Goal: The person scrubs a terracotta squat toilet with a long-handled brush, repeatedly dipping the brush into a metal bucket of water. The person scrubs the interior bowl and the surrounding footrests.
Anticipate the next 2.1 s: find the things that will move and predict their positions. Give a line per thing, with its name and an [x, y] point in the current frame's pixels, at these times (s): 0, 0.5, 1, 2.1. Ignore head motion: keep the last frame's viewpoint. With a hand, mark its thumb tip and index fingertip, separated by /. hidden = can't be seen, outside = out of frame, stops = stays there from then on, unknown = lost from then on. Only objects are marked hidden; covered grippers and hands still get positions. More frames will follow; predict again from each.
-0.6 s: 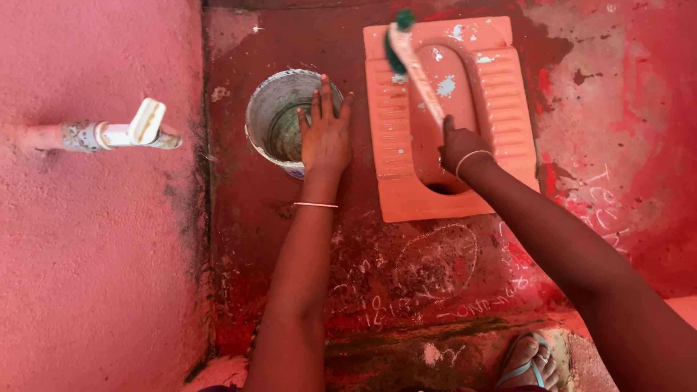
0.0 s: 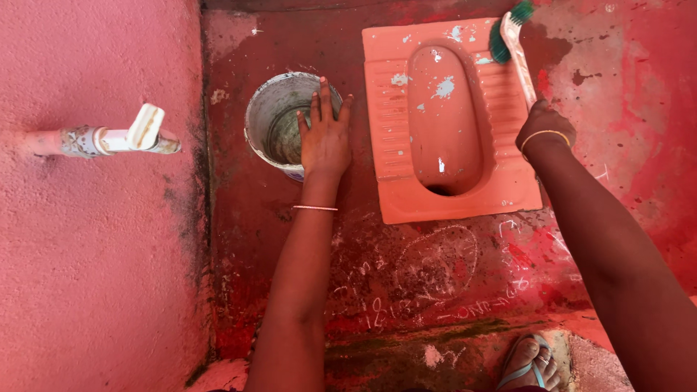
long-handled toilet brush with green bristles: [518, 57] [401, 68] [417, 137] [420, 142]
right hand: [529, 131]/[549, 103] [438, 143]/[438, 108] [476, 224]/[467, 184] [475, 238]/[471, 200]

